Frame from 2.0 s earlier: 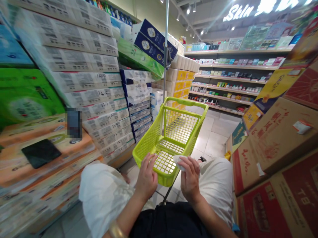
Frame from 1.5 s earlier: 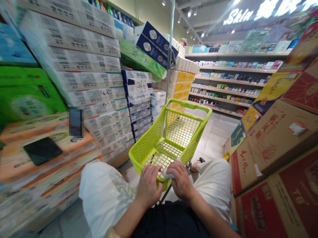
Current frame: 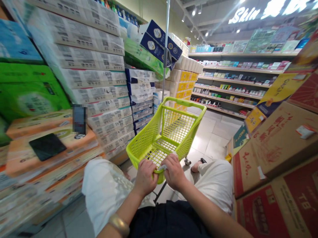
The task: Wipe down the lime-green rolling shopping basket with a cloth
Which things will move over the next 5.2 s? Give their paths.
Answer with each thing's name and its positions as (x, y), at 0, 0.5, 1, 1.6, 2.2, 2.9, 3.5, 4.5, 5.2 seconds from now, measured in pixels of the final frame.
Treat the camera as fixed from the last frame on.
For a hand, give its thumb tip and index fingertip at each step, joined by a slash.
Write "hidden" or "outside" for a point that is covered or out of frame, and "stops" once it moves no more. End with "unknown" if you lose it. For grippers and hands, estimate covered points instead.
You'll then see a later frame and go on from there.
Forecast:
small white cloth: (164, 166) (168, 159) (174, 152) (171, 156) (170, 158) (167, 162) (165, 165) (173, 155) (167, 161)
right hand: (167, 168)/(162, 166) (168, 165)/(163, 163) (175, 157)/(169, 154) (171, 161)/(165, 159) (171, 162)/(164, 160) (169, 166)/(162, 162) (168, 169)/(161, 165) (174, 161)/(167, 158) (168, 165)/(163, 164)

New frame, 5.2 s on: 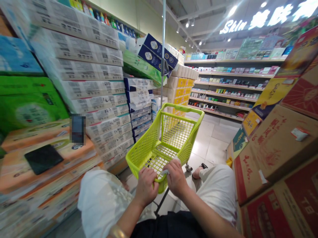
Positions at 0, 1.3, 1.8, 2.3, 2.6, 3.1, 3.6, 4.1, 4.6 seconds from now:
small white cloth: (167, 169) (157, 169) (179, 155) (185, 152) (165, 164) (165, 165) (166, 164) (169, 161) (175, 158)
left hand: (154, 182)/(156, 183) (151, 173)/(155, 163) (159, 178)/(162, 165) (157, 178)/(159, 167) stops
right hand: (169, 173)/(163, 172) (159, 173)/(155, 168) (181, 160)/(174, 155) (185, 157)/(179, 151) (169, 168)/(162, 163) (169, 168)/(162, 163) (170, 167)/(163, 162) (172, 166)/(165, 161) (177, 162)/(170, 158)

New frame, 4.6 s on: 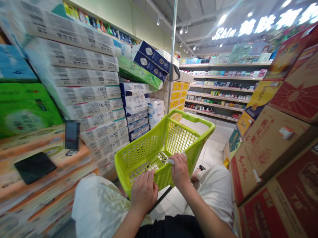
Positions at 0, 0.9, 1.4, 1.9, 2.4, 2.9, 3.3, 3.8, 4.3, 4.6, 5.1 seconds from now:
small white cloth: (171, 161) (173, 160) (171, 162) (164, 167) (159, 170) (162, 169) (172, 160) (172, 160) (167, 164) (159, 171) (164, 166)
right hand: (174, 165)/(167, 161) (175, 163)/(168, 160) (173, 164)/(166, 161) (168, 169)/(160, 166) (163, 174)/(155, 169) (167, 171)/(159, 167) (174, 165)/(167, 161) (174, 164)/(168, 161) (170, 167)/(163, 163) (163, 173)/(156, 170) (168, 170)/(161, 165)

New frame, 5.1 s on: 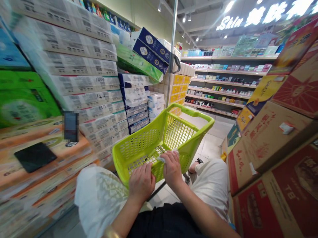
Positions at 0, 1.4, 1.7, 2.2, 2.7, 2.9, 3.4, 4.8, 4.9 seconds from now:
lime-green rolling shopping basket: (159, 144) (159, 145) (159, 145) (159, 144) (159, 144) (159, 145) (159, 145) (165, 144) (166, 145)
small white cloth: (163, 159) (165, 157) (160, 162) (163, 158) (167, 155) (163, 160) (157, 162) (168, 153) (171, 152)
left hand: (150, 174)/(152, 165) (149, 175)/(152, 165) (150, 174)/(152, 165) (150, 174)/(152, 165) (149, 174)/(152, 166) (148, 174)/(151, 166) (141, 172)/(143, 166) (161, 166)/(163, 151) (160, 167)/(164, 152)
right hand: (167, 162)/(160, 158) (170, 160)/(162, 157) (164, 165)/(157, 160) (167, 163)/(160, 158) (172, 160)/(164, 155) (167, 163)/(160, 159) (160, 165)/(153, 161) (171, 156)/(165, 151) (176, 155)/(169, 150)

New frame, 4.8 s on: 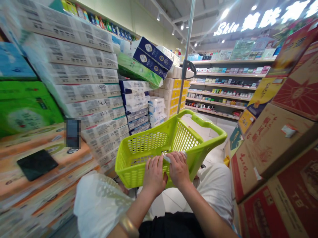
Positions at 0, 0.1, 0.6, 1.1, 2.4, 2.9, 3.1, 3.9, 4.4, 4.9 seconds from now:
small white cloth: (168, 158) (171, 157) (174, 156) (194, 148) (182, 159) (166, 164) (192, 152) (193, 149) (181, 156) (171, 161)
left hand: (162, 172)/(163, 155) (161, 172)/(164, 156) (162, 174)/(164, 158) (161, 175)/(164, 159) (159, 175)/(162, 160) (159, 176)/(161, 160) (158, 176)/(161, 161) (158, 178)/(161, 162) stops
right hand: (172, 161)/(165, 155) (177, 160)/(170, 154) (181, 159)/(174, 153) (196, 152)/(190, 147) (187, 162)/(180, 159) (174, 168)/(166, 165) (197, 158)/(191, 153) (197, 153)/(191, 148) (186, 158)/(180, 154) (178, 164)/(170, 159)

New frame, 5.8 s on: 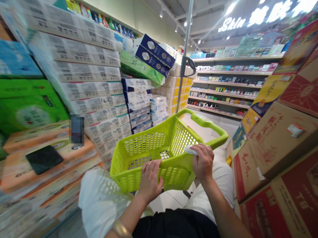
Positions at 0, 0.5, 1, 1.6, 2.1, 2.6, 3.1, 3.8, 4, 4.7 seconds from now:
small white cloth: (191, 150) (185, 153) (179, 156) (177, 156) (178, 156) (197, 153) (197, 156) (192, 157) (175, 163) (180, 155)
right hand: (195, 153)/(189, 149) (190, 155)/(184, 152) (186, 158)/(179, 155) (185, 162)/(177, 155) (187, 163)/(179, 155) (200, 159)/(195, 153) (202, 159)/(196, 155) (196, 161)/(191, 157) (182, 166)/(176, 161) (188, 159)/(180, 155)

